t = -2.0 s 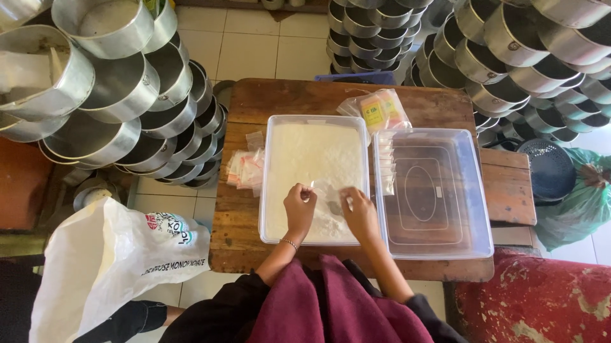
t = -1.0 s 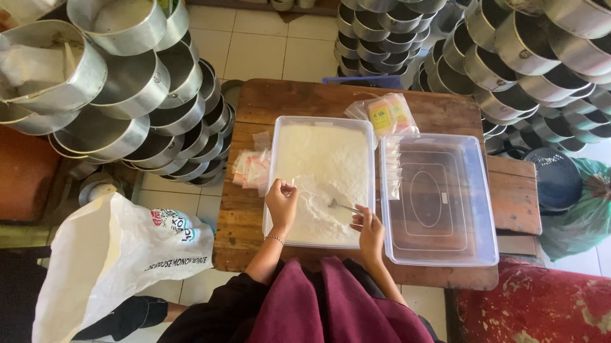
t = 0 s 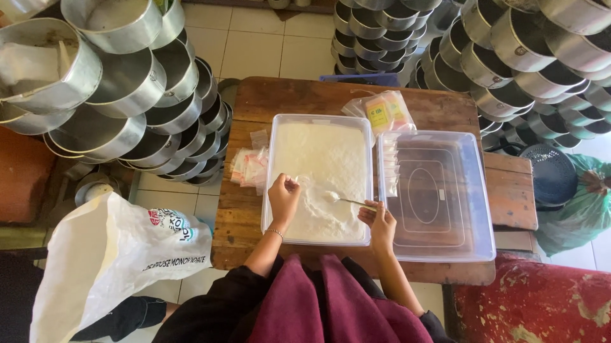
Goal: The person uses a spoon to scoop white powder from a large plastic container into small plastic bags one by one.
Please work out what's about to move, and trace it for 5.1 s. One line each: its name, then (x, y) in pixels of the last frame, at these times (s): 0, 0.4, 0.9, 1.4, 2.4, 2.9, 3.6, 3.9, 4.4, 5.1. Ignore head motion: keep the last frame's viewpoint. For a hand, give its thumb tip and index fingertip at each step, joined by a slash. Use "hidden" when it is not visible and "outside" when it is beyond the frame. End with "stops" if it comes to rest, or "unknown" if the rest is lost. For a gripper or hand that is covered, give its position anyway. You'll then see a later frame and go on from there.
metal spoon: (351, 201) (352, 197) (347, 193) (342, 187) (337, 184) (357, 176) (339, 200) (344, 201) (342, 199) (341, 185)
small clear plastic bag: (295, 182) (304, 180) (315, 189) (325, 190) (329, 184) (317, 183) (302, 186) (299, 186) (302, 186) (310, 187)
left hand: (297, 184)/(294, 185) (306, 184)/(304, 185) (313, 189)/(313, 189) (321, 190)/(320, 189) (332, 186)/(329, 186) (317, 182)/(314, 181) (298, 186)/(296, 186) (295, 183)/(293, 184) (298, 183)/(296, 185) (311, 188)/(309, 188)
right hand: (384, 203)/(368, 201) (390, 199)/(371, 199) (377, 187)/(361, 192) (359, 173)/(351, 184) (337, 168)/(344, 180) (390, 162)/(377, 174) (360, 200)/(348, 199) (371, 203)/(357, 202) (375, 197)/(360, 200) (371, 173)/(357, 182)

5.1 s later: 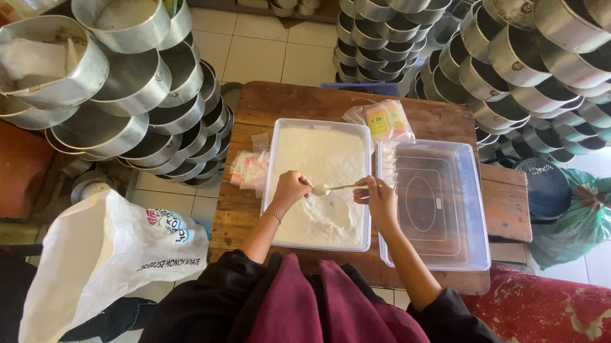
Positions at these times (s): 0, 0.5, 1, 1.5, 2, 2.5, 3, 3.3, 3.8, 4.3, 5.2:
metal spoon: (343, 187) (334, 181) (320, 182) (328, 183) (361, 182) (347, 220) (344, 228) stops
small clear plastic bag: (311, 189) (315, 190) (322, 190) (324, 189) (318, 188) stops
left hand: (312, 189)/(310, 190) (315, 188)/(312, 189) (321, 190)/(319, 188) (321, 188)/(319, 187) (314, 185)/(310, 186) (314, 184)/(313, 187) (319, 188)/(317, 188) (320, 189)/(319, 189) (321, 189)/(321, 184) stops
right hand: (372, 176)/(358, 184) (348, 166)/(343, 178) (323, 168)/(329, 177) (328, 169)/(331, 177) (382, 186)/(372, 187) (349, 246)/(346, 234) (348, 227)/(351, 216) (330, 198)/(332, 193) (328, 189)/(330, 186) (328, 186)/(330, 185) (324, 186)/(325, 186)

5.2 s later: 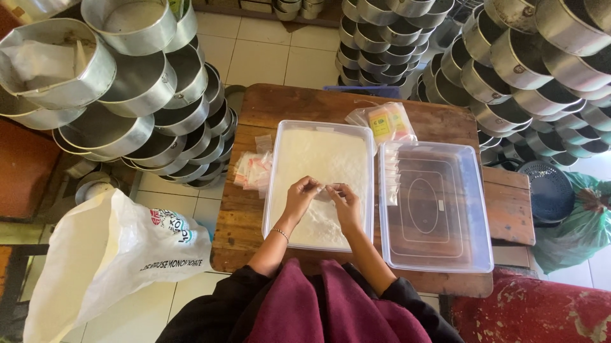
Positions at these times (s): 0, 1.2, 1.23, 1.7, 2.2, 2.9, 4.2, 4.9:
small clear plastic bag: (324, 193) (330, 194) (331, 194) (382, 193) (398, 202) (397, 200) (387, 203) (387, 203)
left hand: (322, 189)/(322, 185) (330, 190)/(331, 190) (332, 190)/(333, 190) (374, 189)/(373, 189) (392, 197)/(390, 196) (391, 190)/(389, 188) (249, 195)/(245, 195) (254, 198)/(249, 191)
right hand: (327, 186)/(328, 187) (337, 189)/(336, 189) (339, 189)/(338, 189) (388, 192)/(387, 191) (404, 198)/(405, 198) (391, 203)/(398, 195) (261, 184)/(255, 181) (256, 179)/(256, 178)

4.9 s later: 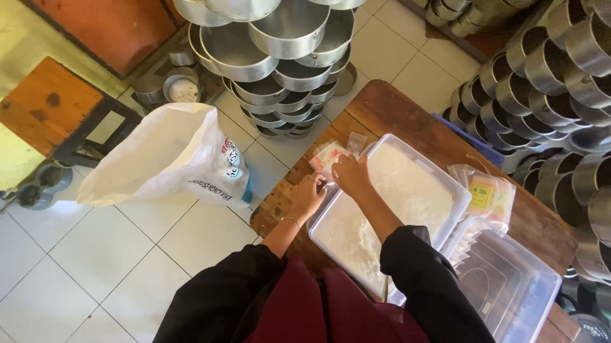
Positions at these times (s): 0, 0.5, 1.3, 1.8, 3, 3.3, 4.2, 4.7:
metal spoon: (386, 282) (386, 282) (386, 282) (386, 282) (386, 282) (396, 265) (409, 244) (413, 253)
small clear plastic bag: (327, 177) (340, 183) (401, 214) (405, 238) (401, 236) (396, 231) (380, 215) (377, 218)
left hand: (325, 191)/(323, 181) (335, 183)/(331, 183) (394, 218)/(388, 217) (402, 244)/(399, 242) (394, 237)/(394, 235) (388, 230)/(387, 230) (377, 218)/(378, 215) (371, 218)/(374, 218)
right hand: (337, 174)/(338, 174) (351, 179)/(353, 168) (398, 227)/(401, 224) (407, 248)/(407, 246) (402, 266)/(406, 261) (393, 290)/(398, 281) (425, 257)/(414, 245) (437, 273)/(423, 262)

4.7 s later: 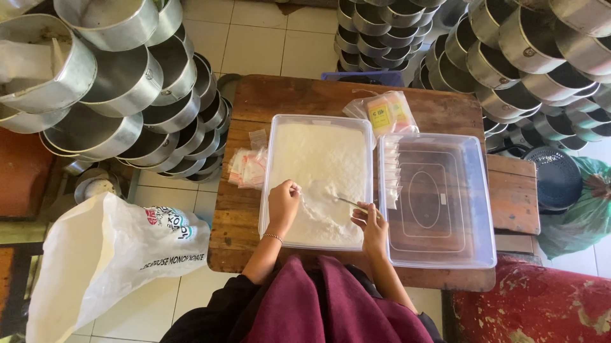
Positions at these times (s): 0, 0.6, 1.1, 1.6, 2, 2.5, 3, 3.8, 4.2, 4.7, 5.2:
metal spoon: (349, 201) (349, 199) (339, 190) (331, 185) (329, 183) (330, 181) (357, 199) (342, 207) (348, 201) (348, 200) (348, 190)
small clear plastic bag: (301, 191) (306, 186) (307, 188) (314, 188) (321, 187) (325, 183) (311, 184) (294, 182) (303, 183) (314, 187) (319, 187)
left hand: (297, 195)/(298, 193) (301, 193)/(304, 191) (300, 188)/(305, 190) (306, 188)/(308, 188) (316, 184)/(317, 183) (323, 183)/(321, 184) (300, 177)/(298, 181) (289, 180)/(286, 182) (298, 182)/(295, 183) (306, 183)/(304, 185) (314, 183)/(314, 184)
right hand: (374, 204)/(360, 203) (378, 197)/(363, 201) (361, 178)/(349, 187) (344, 172)/(338, 183) (336, 166)/(337, 181) (331, 167)/(335, 181) (382, 185)/(370, 203) (366, 202)/(350, 207) (384, 202)/(365, 207) (387, 199)/(367, 206) (382, 179)/(366, 193)

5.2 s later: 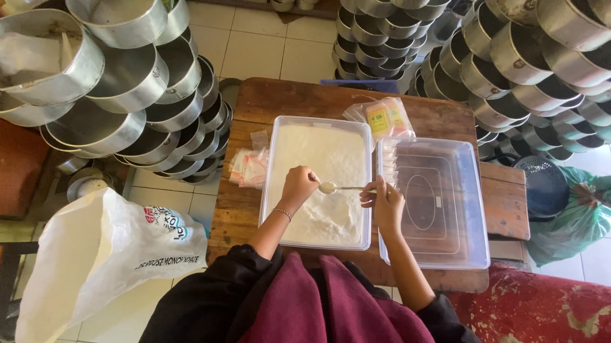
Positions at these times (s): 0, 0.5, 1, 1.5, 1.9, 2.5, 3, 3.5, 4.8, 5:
metal spoon: (349, 188) (343, 181) (331, 184) (355, 186) (340, 223) (341, 232) stops
left hand: (315, 182)/(315, 182) (320, 185)/(320, 185) (321, 187)/(320, 187) (311, 181)/(308, 181) (313, 182)/(310, 180) (319, 185)/(316, 186) (319, 190)/(319, 186) (318, 190)/(317, 186) (321, 192)/(322, 190) (323, 193)/(323, 190)
right hand: (383, 177)/(367, 191) (353, 168)/(350, 181) (329, 175)/(337, 180) (367, 193)/(359, 196) (338, 251)/(340, 243) (327, 200)/(331, 188) (328, 189)/(331, 187) (325, 186)/(326, 185) (329, 189)/(327, 190) (337, 187)/(329, 189)

